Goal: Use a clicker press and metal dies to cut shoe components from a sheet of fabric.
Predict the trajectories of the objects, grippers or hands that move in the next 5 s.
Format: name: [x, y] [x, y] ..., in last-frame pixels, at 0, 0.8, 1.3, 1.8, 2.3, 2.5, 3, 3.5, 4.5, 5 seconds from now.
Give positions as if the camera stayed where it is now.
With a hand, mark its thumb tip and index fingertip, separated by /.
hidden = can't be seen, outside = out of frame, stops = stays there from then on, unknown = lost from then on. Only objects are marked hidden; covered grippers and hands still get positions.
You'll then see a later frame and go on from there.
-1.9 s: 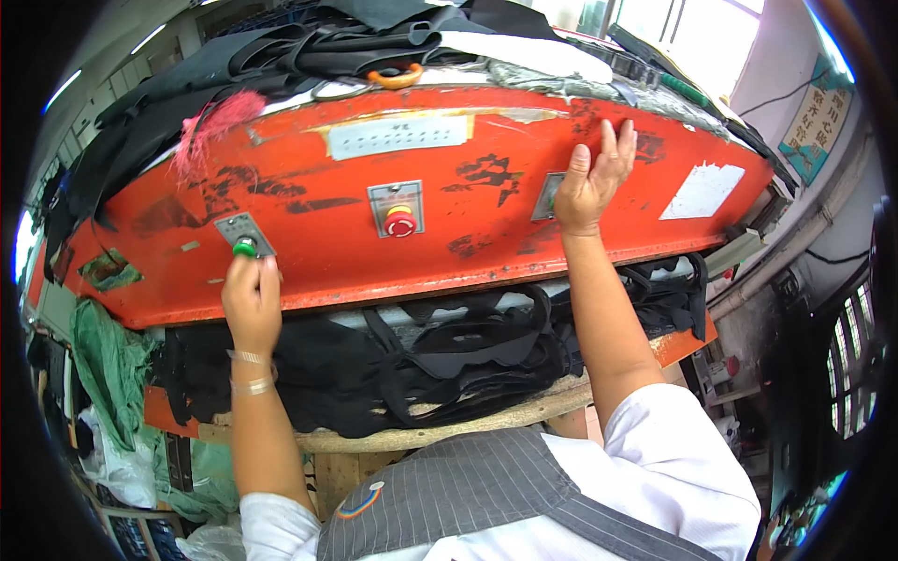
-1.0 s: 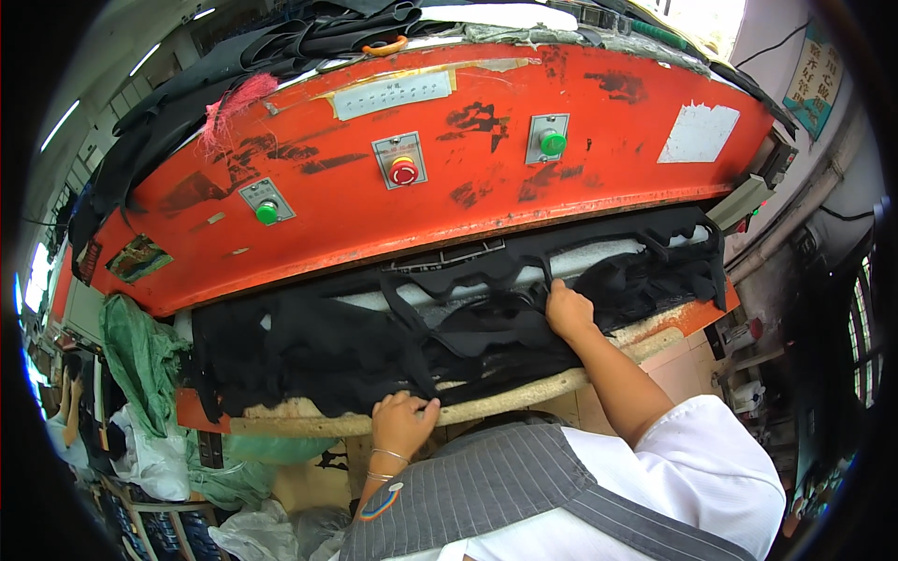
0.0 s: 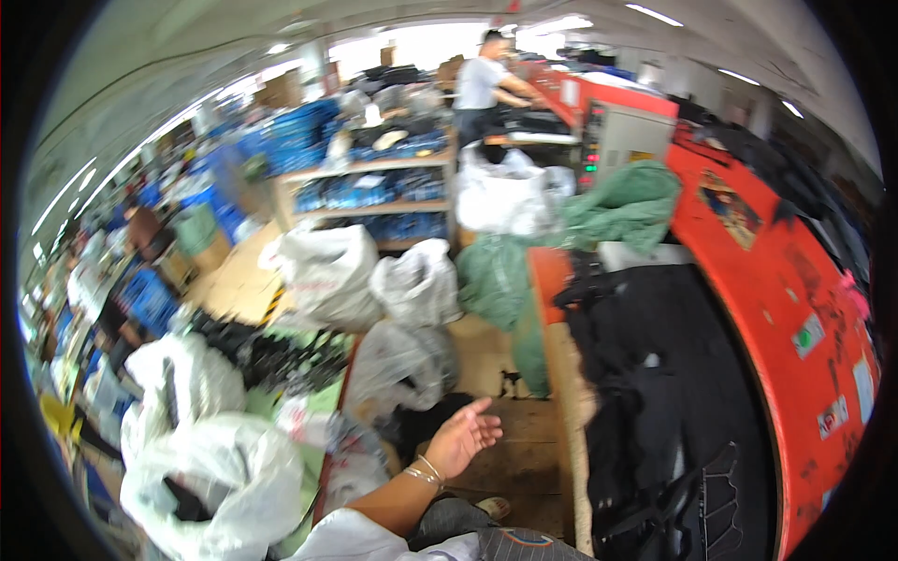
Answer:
metal cutting die: [721, 502] [721, 502] [721, 502] [721, 502] [721, 502] [721, 502] [693, 518] [709, 513] [741, 499] [744, 491]
black fabric sheet: [666, 407] [666, 400] [666, 400] [666, 400] [671, 486] [667, 503] [650, 506] stops
left hand: [469, 413]/[487, 402] [169, 517]/[166, 507] [216, 525]/[214, 517] [202, 506]/[198, 497] [323, 415]/[328, 401] [512, 393]/[515, 379] [680, 485]/[684, 478] [710, 486]/[712, 476] [693, 504]/[703, 495] [724, 457]/[725, 451]
right hand: outside outside [705, 534]/[709, 525] outside outside outside outside [674, 547]/[680, 545] [715, 531]/[728, 525] [721, 545]/[749, 538]

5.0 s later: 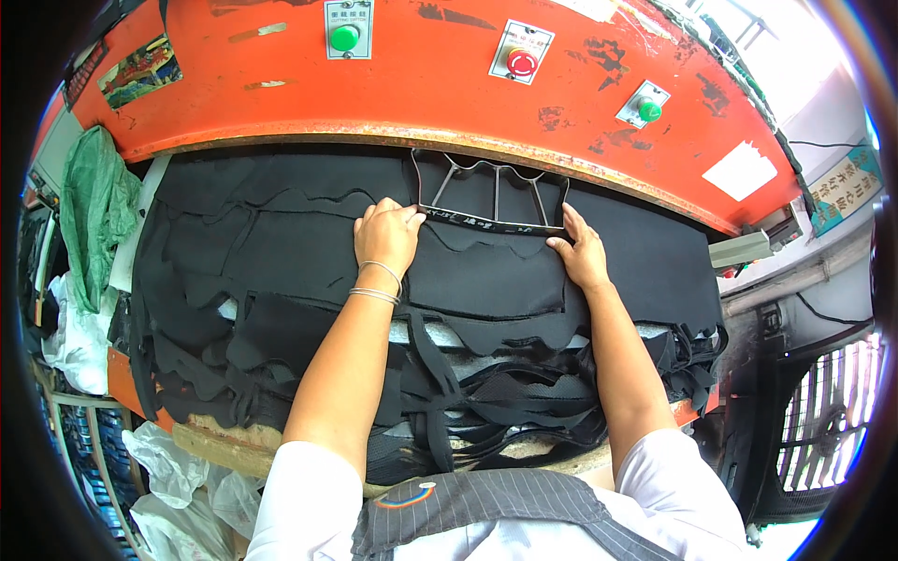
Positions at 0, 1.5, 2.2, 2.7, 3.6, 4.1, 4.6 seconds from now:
metal cutting die: [491, 195] hidden [504, 227] [512, 263] [486, 214] [664, 268] [645, 252]
black fabric sheet: [428, 295] [473, 297] [467, 324] [592, 321] [592, 321] [592, 321] [587, 311]
sliding cutting board with worn edge: [414, 484] [414, 484] [451, 484] [478, 412] stops
left hand: [421, 218]/[414, 210] [343, 389]/[330, 382] [418, 480]/[401, 477] [466, 292]/[454, 284] [443, 216]/[411, 180] [452, 251]/[449, 223] [569, 337]/[572, 297]
right hand: [548, 243]/[566, 204] [582, 343]/[590, 313] [610, 408]/[611, 395] [530, 301]/[542, 295] [483, 274]/[485, 257] [681, 225]/[679, 221] [728, 318]/[723, 329]

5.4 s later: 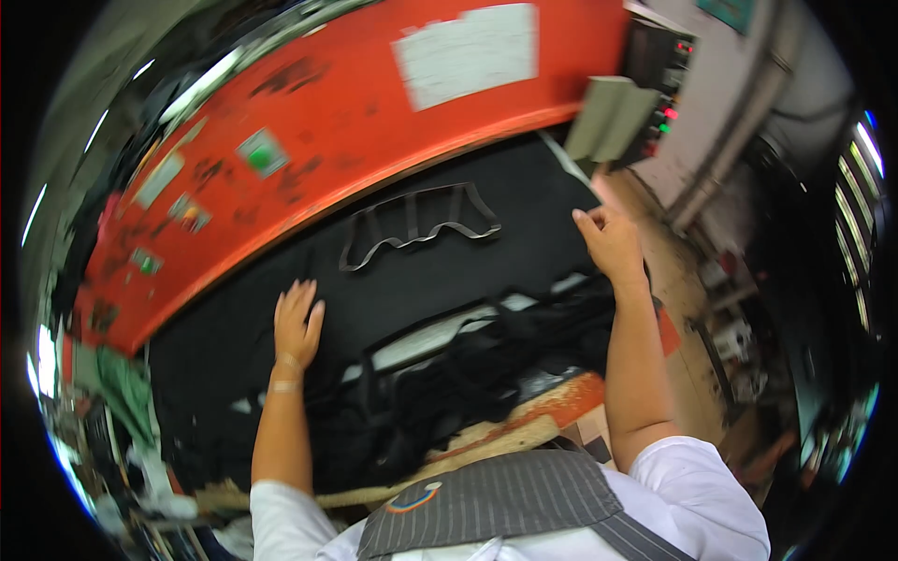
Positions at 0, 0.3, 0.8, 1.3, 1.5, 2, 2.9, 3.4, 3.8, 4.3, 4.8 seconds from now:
metal cutting die: [415, 222] [406, 222] [375, 272] [378, 281] [377, 285] [369, 262] hidden hidden [357, 259] [394, 318] [395, 333]
black fabric sheet: [400, 316] [400, 316] [400, 316] [400, 316] [400, 316] [400, 316] [400, 316] [372, 344] [355, 344] [267, 401] [267, 401]
sliding cutting board with worn edge: [428, 466] [428, 466] [428, 466] [428, 466] [428, 466] [428, 466] [428, 466] [386, 407] [377, 444] outside outside
left hand: [321, 308]/[313, 284] [310, 307]/[295, 285] [346, 356]/[322, 341] [341, 348]/[329, 343] [339, 351]/[327, 346] [329, 330]/[318, 327] [148, 296]/[124, 307] [338, 394]/[327, 391] [362, 435]/[347, 434] [346, 390]/[334, 381] [367, 380]/[324, 358]
right hand: [574, 216]/[587, 222] [450, 240]/[455, 212] [426, 278]/[427, 265] [473, 298]/[471, 238] [470, 302]/[465, 242] [451, 280]/[447, 223] [266, 203]/[267, 196] [393, 310]/[411, 284] [427, 385]/[459, 370] [425, 353]/[429, 317] [414, 353]/[432, 332]

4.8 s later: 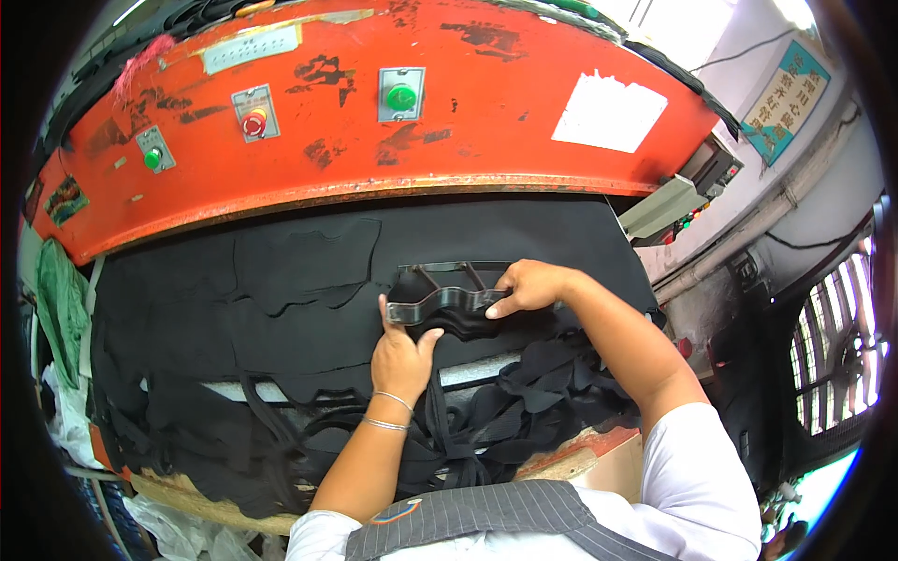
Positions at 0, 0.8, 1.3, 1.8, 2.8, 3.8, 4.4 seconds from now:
metal cutting die: [449, 295] [448, 296] [475, 226] [455, 201] [454, 199] hidden hidden
black fabric sheet: [365, 344] [365, 344] [365, 344] [365, 344] [365, 344] [365, 344] [404, 256]
sliding cutting board with worn edge: [281, 530] [281, 530] [281, 530] [281, 530] [281, 530] [281, 530] [397, 390]
left hand: [432, 332]/[386, 298] [458, 328]/[447, 344] [456, 295]/[434, 273] [398, 261]/[396, 248] [386, 235]/[379, 228] [173, 167]/[146, 149] [389, 381]/[376, 378]
right hand: [497, 319]/[505, 305] [490, 319]/[493, 313] [493, 255]/[508, 245] [474, 227]/[486, 221] [504, 239]/[522, 200] [398, 97]/[416, 86] [508, 216]/[525, 183]

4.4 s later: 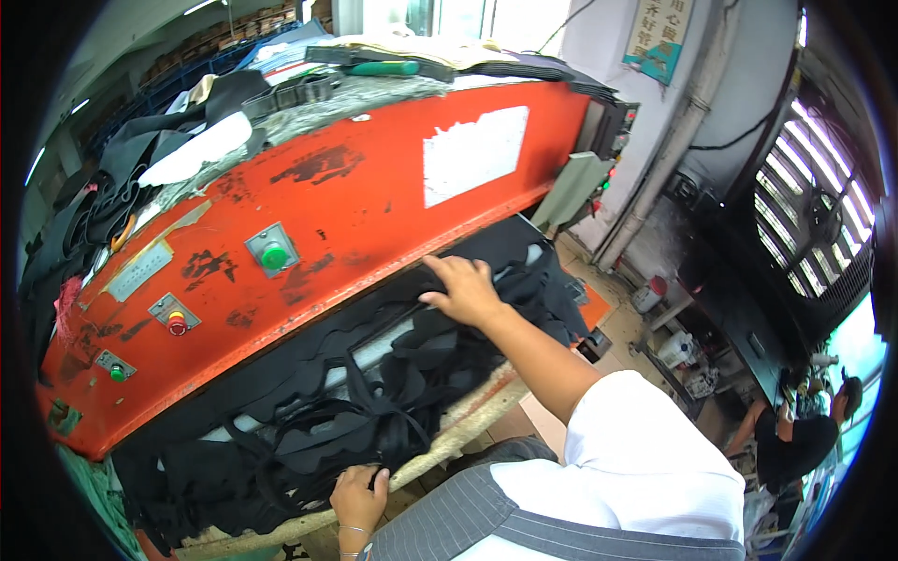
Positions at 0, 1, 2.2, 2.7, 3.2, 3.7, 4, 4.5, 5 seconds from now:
metal cutting die: hidden [392, 326] [378, 317] [354, 293] [507, 283] [508, 294] [506, 296] [519, 292] [518, 299]
black fabric sheet: [351, 386] [474, 368] stops
sliding cutting board with worn edge: [400, 474] [526, 479] stops
left hand: [388, 476]/[378, 476] [330, 377]/[322, 367] [329, 378]/[322, 380] [322, 336]/[304, 316] [349, 347]/[339, 328] [467, 355]/[463, 342] [486, 364]/[472, 351] [481, 359]/[469, 350] [483, 353]/[469, 348]
right hand: [425, 301]/[429, 260] [462, 318]/[460, 307] [383, 350]/[373, 317] [374, 333]/[366, 318] [469, 261]/[461, 268] [550, 255]/[551, 268] [542, 262]/[538, 271] [563, 286]/[556, 258] [555, 305]/[559, 292]

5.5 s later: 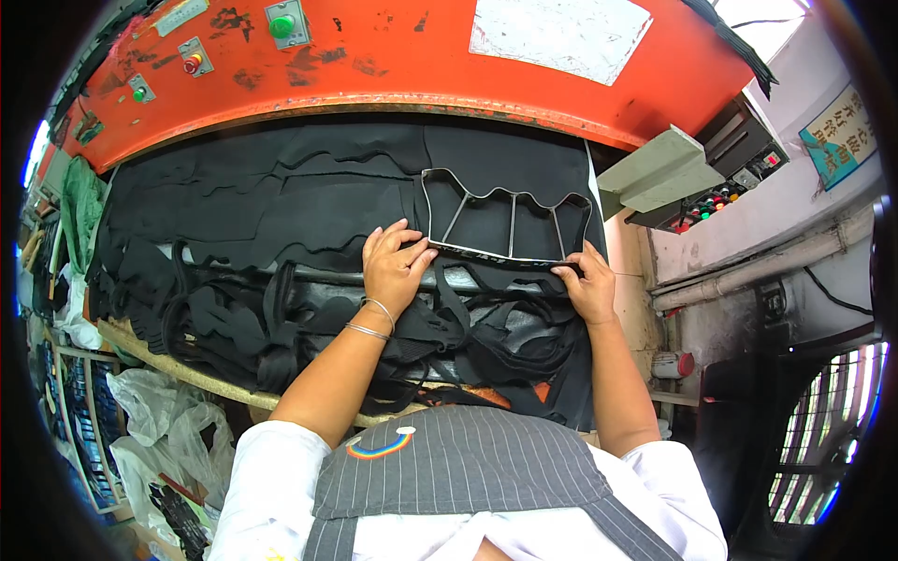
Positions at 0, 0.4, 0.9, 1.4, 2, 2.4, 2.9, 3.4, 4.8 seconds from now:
metal cutting die: [505, 224] [508, 216] [494, 195] [494, 195] [494, 195] [494, 195] [494, 195] [489, 277] [493, 194]
black fabric sheet: [351, 252] [351, 252] [351, 252] [351, 252] [351, 252] [363, 217] [352, 260] [366, 282] [366, 282]
sliding cutting board with worn edge: [358, 418] [358, 418] [358, 418] [358, 418] [287, 268] [307, 285] [323, 402] [239, 455] [239, 455]
left hand: [432, 254]/[424, 243] [437, 249]/[430, 238] [166, 145]/[160, 141] [113, 112]/[104, 129] [341, 279]/[343, 266] [374, 277]/[352, 271] [358, 346]/[342, 347] [439, 310]/[432, 304] [418, 222]/[409, 214]
right hand: [554, 268]/[570, 262] [560, 261]/[576, 253] [521, 198]/[539, 173] [260, 68]/[260, 58] [446, 181]/[467, 153] [504, 254]/[527, 249] [557, 347]/[573, 314] [520, 338]/[522, 311] [552, 239]/[562, 227]

